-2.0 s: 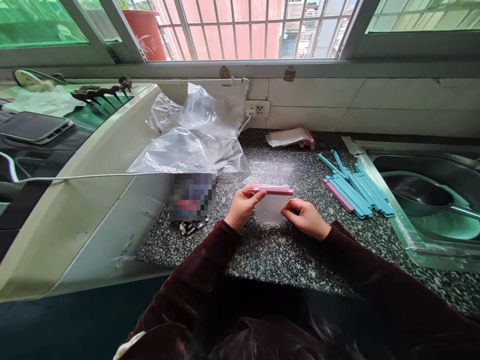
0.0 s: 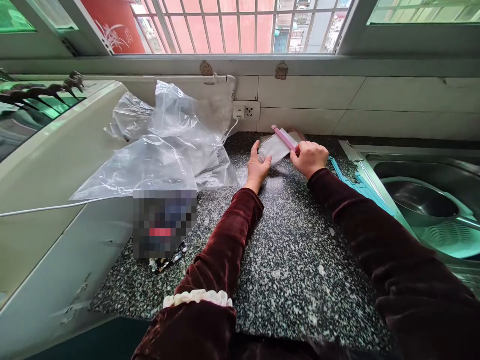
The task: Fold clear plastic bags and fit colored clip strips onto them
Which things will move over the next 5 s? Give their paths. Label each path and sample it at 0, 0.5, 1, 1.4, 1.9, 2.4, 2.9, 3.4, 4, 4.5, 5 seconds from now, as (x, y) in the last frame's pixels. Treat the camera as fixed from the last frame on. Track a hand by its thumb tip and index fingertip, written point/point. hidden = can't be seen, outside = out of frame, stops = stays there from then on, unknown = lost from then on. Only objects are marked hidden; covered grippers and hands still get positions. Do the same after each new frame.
clear plastic bag: hidden hidden hidden hidden (218, 112) (217, 110) (216, 109) (218, 112) (249, 124) (273, 183) (287, 222)
left hand: (271, 156)/(259, 140) (278, 155)/(273, 144) (275, 157)/(271, 148) (271, 163)/(267, 155) (225, 140)/(227, 137) (223, 146)/(223, 141) (223, 147)/(221, 143) (217, 146)/(219, 144) (222, 151)/(218, 143) (242, 197)/(240, 187) (266, 250)/(275, 236)
right hand: (293, 151)/(296, 151) (294, 143)/(300, 143) (295, 143)/(302, 143) (284, 137)/(290, 137) (230, 123)/(226, 122) unknown

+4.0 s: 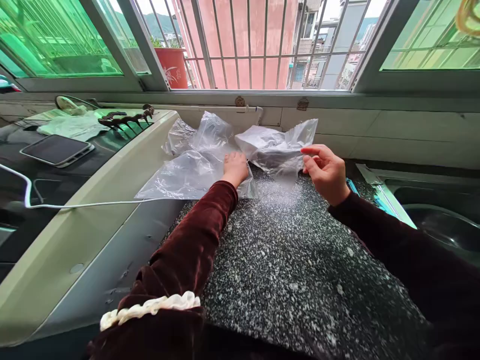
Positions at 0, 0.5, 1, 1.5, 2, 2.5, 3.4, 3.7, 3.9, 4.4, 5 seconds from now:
clear plastic bag: (276, 148) (292, 199) (305, 236) (296, 268) (292, 274) (288, 270) (287, 255) (291, 259) (288, 258) (302, 288) (297, 280)
left hand: (247, 167)/(243, 160) (261, 209)/(259, 200) (284, 263)/(292, 250) (274, 311)/(283, 285) (269, 308)/(275, 283) (258, 254)/(260, 240) (249, 208)/(249, 210) (294, 276)/(295, 260) (302, 282)/(296, 260) (270, 285)/(272, 266) (275, 310)/(278, 311)
right hand: (303, 158)/(297, 153) (332, 246)/(327, 229) (349, 294)/(338, 279) (343, 262)/(327, 252) (331, 242)/(317, 234) (303, 208)/(295, 202) (304, 193)/(301, 194) (314, 201)/(310, 203) (324, 211)/(319, 214) (351, 258)/(346, 261) (352, 286)/(350, 291)

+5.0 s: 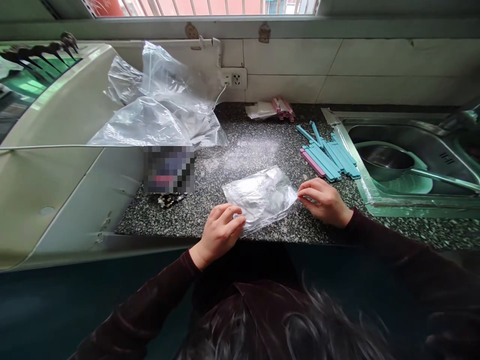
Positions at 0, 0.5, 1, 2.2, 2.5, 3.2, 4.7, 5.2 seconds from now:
clear plastic bag: (259, 199) (260, 199) (266, 201) (252, 217) (255, 223) (241, 229) (240, 204) (240, 204)
left hand: (242, 220)/(245, 221) (246, 210)/(246, 203) (243, 202)/(242, 191) (224, 237)/(232, 227) (230, 247)/(238, 241) (215, 241)/(225, 237) (219, 202)/(214, 185) (218, 198)/(215, 182)
right hand: (300, 195)/(299, 199) (295, 199)/(291, 198) (270, 177)/(263, 175) (284, 207)/(274, 208) (284, 207)/(277, 205) (276, 240)/(270, 222) (268, 211)/(276, 218) (262, 219)/(268, 221)

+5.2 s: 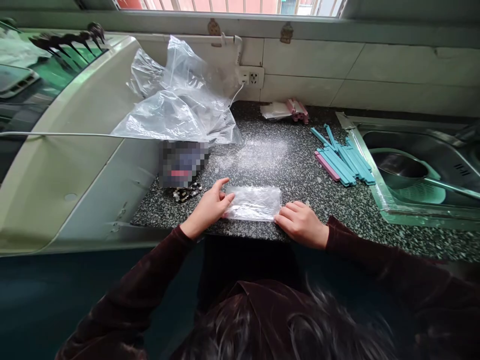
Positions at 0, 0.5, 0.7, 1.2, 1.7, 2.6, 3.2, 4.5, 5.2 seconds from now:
clear plastic bag: (253, 203) (258, 204) (260, 205) (255, 213) (252, 215) (252, 212) (254, 211) (250, 209) (251, 214)
left hand: (232, 195)/(229, 180) (236, 223)/(241, 215) (235, 228)/(241, 215) (237, 237)/(242, 225) (231, 237)/(238, 231) (228, 235)/(225, 232) (232, 233)/(230, 225) (221, 221)/(225, 222) (246, 193)/(246, 193)
right hand: (275, 219)/(280, 221) (277, 223)/(283, 224) (279, 226)/(287, 228) (262, 230)/(269, 227) (264, 228)/(269, 231) (273, 219)/(276, 223) (273, 219)/(276, 222) (288, 208)/(285, 209) (251, 202)/(259, 209)

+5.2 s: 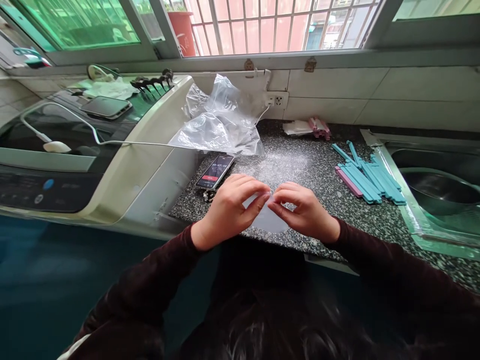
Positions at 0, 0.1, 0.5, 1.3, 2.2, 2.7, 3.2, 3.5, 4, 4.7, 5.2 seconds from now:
clear plastic bag: (269, 214) (266, 211) (274, 209) (291, 201) (282, 199) (279, 201) (277, 204) (276, 199) (277, 198) (275, 204) (279, 204)
pink clip strip: (348, 182) (348, 182) (348, 182) (348, 182) (348, 182) (348, 183) (341, 184) (324, 179) (292, 182) (286, 186) (290, 186)
left hand: (267, 194)/(267, 195) (265, 193)/(264, 190) (273, 191)/(271, 195) (287, 212)/(281, 217) (287, 178)/(287, 182) (284, 180)/(286, 184) (285, 189)/(287, 186) (283, 186)/(285, 186) (285, 184)/(285, 186) (289, 183)/(286, 191) (290, 188)/(291, 190)
right hand: (270, 204)/(276, 212) (273, 201)/(280, 211) (285, 188)/(287, 192) (310, 182)/(312, 187) (315, 182)/(316, 184) (350, 186)/(358, 189) (344, 188)/(351, 190) (327, 183)/(333, 187) (299, 187)/(303, 188) (295, 193)/(298, 192) (295, 192)/(295, 190)

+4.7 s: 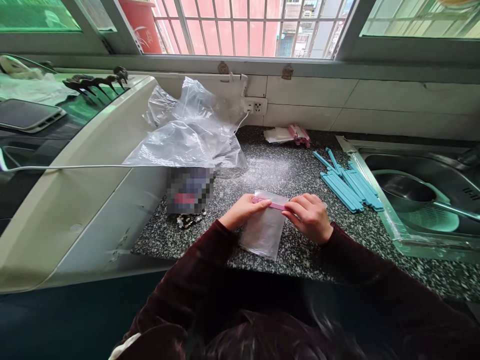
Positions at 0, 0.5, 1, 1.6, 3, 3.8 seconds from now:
left hand: (276, 202)/(273, 208) (278, 208)/(278, 207) (271, 196)/(271, 203) (269, 191)/(268, 203) stops

